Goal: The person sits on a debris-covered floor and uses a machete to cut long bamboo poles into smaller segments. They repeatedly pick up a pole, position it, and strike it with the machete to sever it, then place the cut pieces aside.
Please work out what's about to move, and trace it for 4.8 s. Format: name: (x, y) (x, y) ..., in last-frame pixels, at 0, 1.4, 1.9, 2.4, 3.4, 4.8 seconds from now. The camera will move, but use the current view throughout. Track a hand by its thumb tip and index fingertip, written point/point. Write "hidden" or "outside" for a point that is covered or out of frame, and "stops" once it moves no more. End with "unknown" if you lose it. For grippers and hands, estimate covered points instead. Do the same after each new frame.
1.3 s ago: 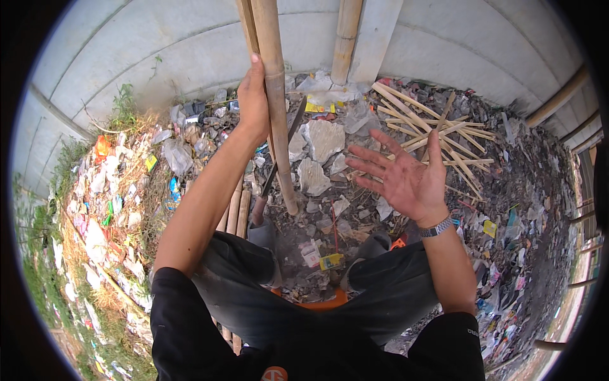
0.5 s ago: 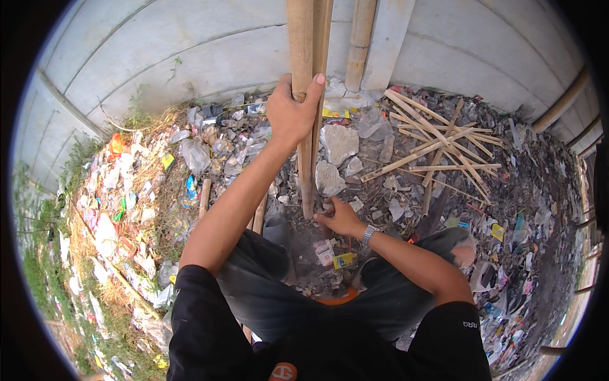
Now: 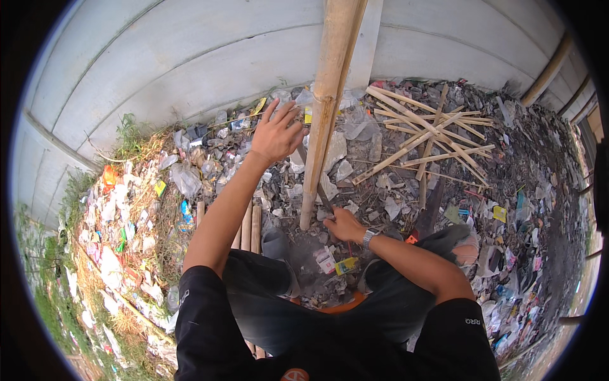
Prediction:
partly split bamboo pole: (324, 107) (253, 129) (243, 129) (235, 116) (230, 109) (342, 7)
machete with wooden handle: (317, 186) (308, 197) (301, 189) (300, 186) (318, 194) outside
left hand: (301, 135)/(300, 124) (259, 171)/(255, 181) (254, 173)/(251, 183) (256, 180)/(258, 191) (253, 170)/(253, 180) (199, 269)/(181, 264)
right hand: (325, 222)/(328, 208) (340, 210)/(344, 207) (339, 204)/(344, 201) (343, 192)/(349, 183) (332, 205)/(339, 203) (461, 18)/(459, 49)

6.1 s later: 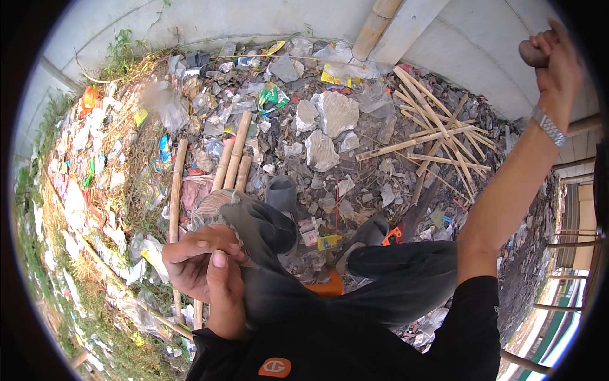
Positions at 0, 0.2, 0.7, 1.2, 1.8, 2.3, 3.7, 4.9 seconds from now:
partly split bamboo pole: (424, 33) (420, 36) (466, 9) (418, 18) (381, 29) (422, 37) outside (370, 50)
machete with wooden handle: (535, 53) (391, 96) (485, 50) (419, 83) (368, 112) (391, 113) (362, 117) (366, 143)
left hand: (217, 252)/(197, 245) (214, 248)/(195, 240) (210, 250)/(194, 242) (214, 249)/(195, 239) (206, 247)/(192, 236) (259, 239)/(241, 233) unknown
right hand: (540, 23)/(540, 22) (380, 127)/(387, 127) (456, 78)/(460, 88) unknown

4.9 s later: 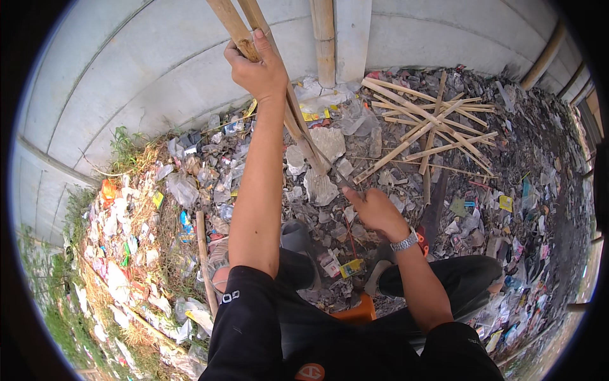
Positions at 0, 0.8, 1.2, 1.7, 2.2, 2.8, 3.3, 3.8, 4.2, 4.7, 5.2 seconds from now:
partly split bamboo pole: (284, 95) (301, 110) (285, 96) (298, 85) (266, 26) (279, 69) (256, 18) (303, 31) (304, 78) (277, 52) (321, 25)
machete with wooden handle: (331, 170) (330, 169) (334, 156) (333, 175) (339, 54) (319, 153) (308, 62) (361, 58) (333, 159) (328, 146) (336, 75)
left hand: (263, 29)/(245, 38) (280, 28)/(271, 41) (258, 30)/(248, 45) (295, 8)/(280, 16) outside (252, 3)/(202, 18) unknown
right hand: (346, 194)/(363, 212) (339, 213)/(345, 182) (362, 198)/(364, 167) (341, 215)/(350, 217) (350, 114)/(352, 142) (322, 170)/(329, 178) (324, 120)/(346, 132) (384, 114)/(381, 137) (333, 176)/(336, 185) (324, 175)/(335, 183) (323, 139)/(331, 149)

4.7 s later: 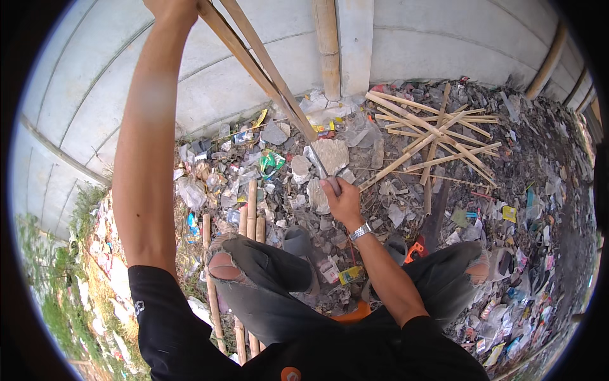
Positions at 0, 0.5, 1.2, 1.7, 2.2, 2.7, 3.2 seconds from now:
partly split bamboo pole: (265, 71) (305, 44) (242, 117) (263, 96) (257, 105) (291, 129) (414, 180)
machete with wooden handle: (317, 157) (321, 89) (308, 182) (318, 160) (319, 166) (334, 171) hidden
left hand: outside outside (220, 67)/(169, 90) outside outside outside (537, 63)/(471, 5)
right hand: (314, 185)/(325, 192) (309, 150)/(319, 159) (322, 207)/(333, 216) (344, 205)/(346, 199) (357, 215)/(354, 204) (338, 194)/(342, 189) (331, 211)/(331, 204)

